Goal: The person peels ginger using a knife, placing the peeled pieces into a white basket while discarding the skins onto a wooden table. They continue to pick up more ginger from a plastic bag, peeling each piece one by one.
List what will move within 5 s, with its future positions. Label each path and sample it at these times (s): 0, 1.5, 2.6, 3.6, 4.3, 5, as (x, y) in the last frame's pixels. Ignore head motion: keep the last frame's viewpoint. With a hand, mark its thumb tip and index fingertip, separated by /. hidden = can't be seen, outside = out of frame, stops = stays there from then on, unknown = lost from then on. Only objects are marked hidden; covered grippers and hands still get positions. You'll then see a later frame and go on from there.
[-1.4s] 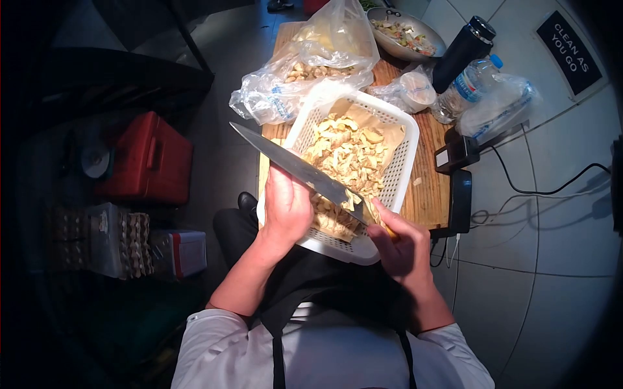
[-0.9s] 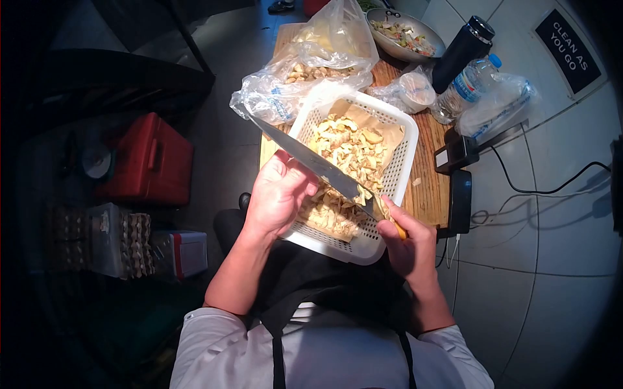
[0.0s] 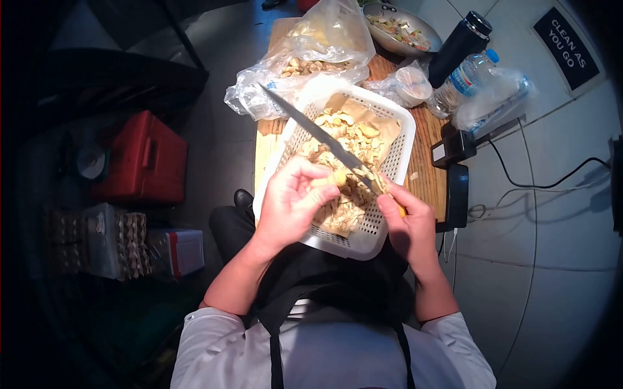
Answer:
large knife with yellow handle: (339, 151) (334, 157) (316, 175) (325, 161) (324, 178) (328, 177)
small peeled ginger piece: (331, 180) (310, 163) (288, 146) (322, 187) (300, 159) (297, 156)
left hand: (335, 192)/(327, 177) (299, 157)/(306, 145) (289, 163)/(281, 131) (319, 186)/(323, 169) (301, 173)/(303, 145) (297, 169)/(299, 145)
right hand: (377, 197)/(382, 178) (372, 204)/(379, 181) (367, 219)/(375, 191) (368, 208)/(377, 182) (374, 217)/(380, 191) (375, 216)/(382, 190)

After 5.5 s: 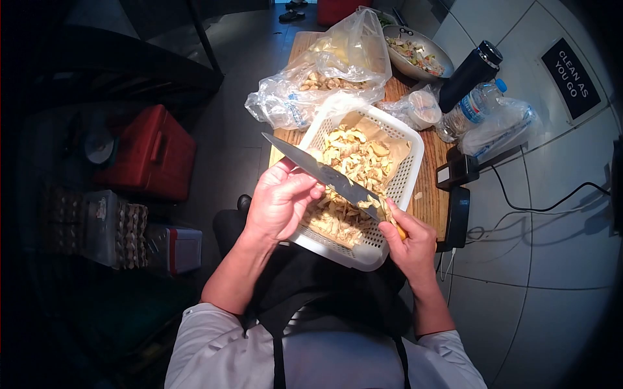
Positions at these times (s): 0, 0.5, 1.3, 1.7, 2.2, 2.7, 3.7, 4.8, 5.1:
large knife with yellow handle: (337, 181) (339, 183) (333, 186) (336, 187) (334, 184) (335, 178) (349, 164) (331, 181) (330, 182)
small peeled ginger piece: (312, 160) (313, 161) (314, 161) (309, 157) (316, 160) (331, 192) hidden hidden (313, 214)
left hand: (311, 174)/(314, 156) (317, 177)/(323, 162) (313, 169)/(312, 145) (309, 169)/(300, 139) (307, 171)/(308, 144) (323, 183)/(330, 163) (324, 201)/(350, 170) (321, 219)/(343, 186) (327, 221)/(327, 175)
right hand: (378, 225)/(389, 200) (380, 230)/(391, 204) (378, 232)/(387, 207) (379, 233)/(390, 207) (378, 230)/(390, 204) (378, 221)/(389, 197) (370, 211)/(404, 161) (351, 222)/(383, 169) (353, 223)/(384, 170)

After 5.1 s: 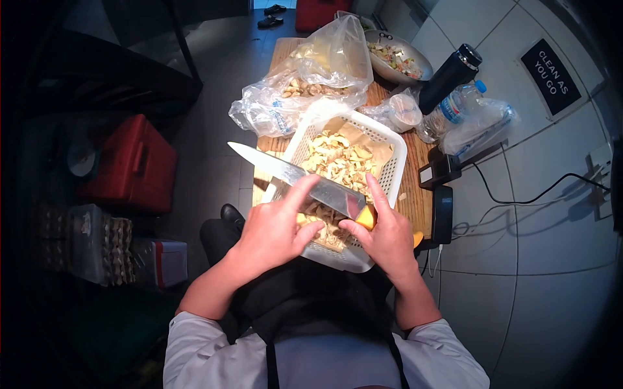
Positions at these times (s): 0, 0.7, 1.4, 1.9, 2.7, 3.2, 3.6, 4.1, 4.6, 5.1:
large knife with yellow handle: (319, 188) (330, 175) (378, 151) (415, 142) (407, 132) (409, 134) (406, 133) (404, 130) (406, 139) (407, 139)
small peeled ginger piece: (305, 220) (291, 203) (308, 147) hidden hidden hidden hidden hidden hidden hidden
clear plastic bag of unpeeled ginger: (285, 101) (285, 101) (285, 101) (285, 101) (301, 107) (301, 108) (298, 85) (299, 107) (299, 105) (304, 100)
left hand: (319, 226)/(317, 181) (311, 209)/(295, 153) (320, 156)/(326, 134) (345, 47)/(344, 54) (312, 88)/(311, 84) (301, 96)/(299, 87) (313, 121)/(316, 114) (286, 95)/(292, 93) (295, 84)/(301, 77) (325, 105)/(324, 84)
right hand: (343, 226)/(372, 173) (357, 217)/(387, 169) (392, 205)/(425, 172) (419, 193)/(442, 170) (406, 187)/(432, 163) (408, 187)/(432, 164) (405, 184)/(428, 162) (402, 184)/(428, 162) (407, 192)/(433, 168) (408, 194)/(433, 171)

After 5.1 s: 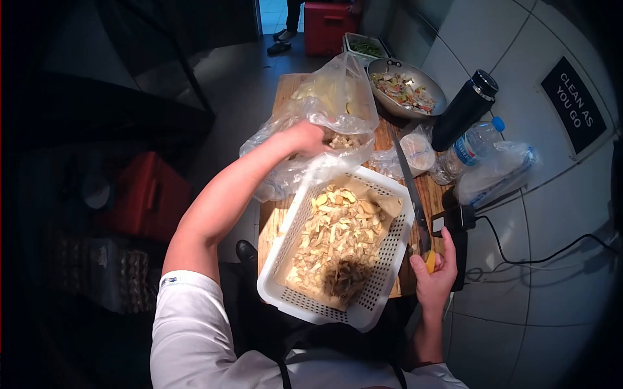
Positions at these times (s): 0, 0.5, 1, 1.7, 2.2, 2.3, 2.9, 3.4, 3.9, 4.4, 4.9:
large knife with yellow handle: (415, 196) (410, 192) (414, 194) (417, 207) (409, 218) (410, 221) (408, 229) (399, 228) (397, 229) (405, 230) (411, 230)
knobby ginger piece: hidden hidden hidden (329, 134) (305, 114) (303, 114) (292, 127) (291, 111) (283, 110) (288, 110) (293, 99)
clear plastic bag of unpeeled ginger: (307, 151) (306, 147) (304, 148) (303, 156) (292, 162) (292, 164) (288, 179) stops
left hand: (330, 154)/(329, 129) (335, 151)/(342, 132) (323, 132)/(329, 115) (324, 141)/(327, 132) (310, 116)/(308, 125) (308, 117)/(308, 125) (279, 110)/(294, 119) (279, 107)/(300, 113) (271, 111)/(292, 114) (279, 114)/(294, 120) (292, 103)/(299, 108)
right hand: (412, 258)/(441, 230) (407, 252)/(437, 223) (414, 254)/(441, 227) (415, 264)/(443, 237) (409, 282)/(439, 251) (408, 285)/(439, 254) (408, 292)/(438, 262) (399, 294)/(429, 262) (398, 294)/(427, 262) (405, 292)/(432, 263) (410, 290)/(437, 262)

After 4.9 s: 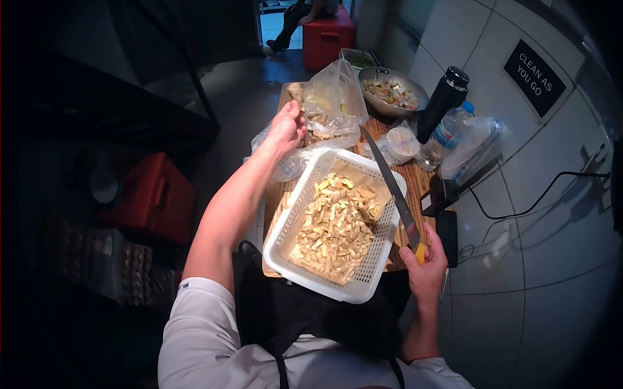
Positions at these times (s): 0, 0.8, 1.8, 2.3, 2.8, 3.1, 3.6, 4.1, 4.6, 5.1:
large knife with yellow handle: (397, 194) (362, 195) (324, 211) (340, 195) (314, 212) (318, 213) (334, 194) (316, 213) (318, 214) (320, 220)
knobby ginger piece: (296, 97) (305, 195) (318, 226) (319, 224) (327, 229) (331, 232) (339, 238) (309, 198) (317, 202) (316, 202)
left hand: (295, 100)/(301, 105) (289, 180)/(310, 180) (329, 226)/(327, 208) (329, 230)/(316, 216) (325, 220)/(313, 199) (324, 217)/(310, 196) (349, 248)/(339, 225) (318, 212)/(307, 182) (320, 215)/(315, 187) (318, 215)/(316, 188)
right hand: (403, 248)/(425, 223) (374, 246)/(387, 220) (352, 247)/(359, 225) (360, 232)/(361, 217) (347, 248)/(368, 213) (348, 247)/(369, 214) (355, 229)/(356, 211) (350, 250)/(362, 220) (350, 252)/(362, 223) (353, 256)/(365, 225)

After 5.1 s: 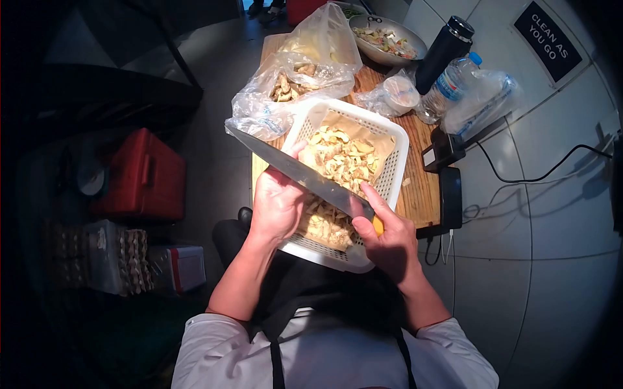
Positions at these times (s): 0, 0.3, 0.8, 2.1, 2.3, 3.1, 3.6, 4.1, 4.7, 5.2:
large knife with yellow handle: (313, 181) (306, 174) (332, 143) (312, 182) (312, 181) (319, 178) (318, 174) (319, 172) (341, 155) (343, 127)
knobby ginger piece: (308, 160) (329, 175) (334, 194) (303, 160) (307, 162) hidden hidden hidden (324, 173) (310, 145)
left hand: (311, 176)/(306, 144) (326, 191)/(323, 160) (325, 196)/(329, 173) (311, 171)/(300, 140) (314, 176)/(306, 142) (332, 195)/(333, 178) (327, 186)/(328, 164) (324, 178)/(322, 160) (322, 174)/(319, 157) (303, 146)/(304, 132)
right hand: (354, 222)/(366, 185) (345, 212)/(359, 173) (360, 180)/(366, 154) (353, 221)/(366, 188) (354, 222)/(367, 188) (358, 219)/(371, 183) (360, 213)/(375, 174) (358, 212)/(373, 176) (375, 194)/(384, 166) (385, 173)/(392, 159)

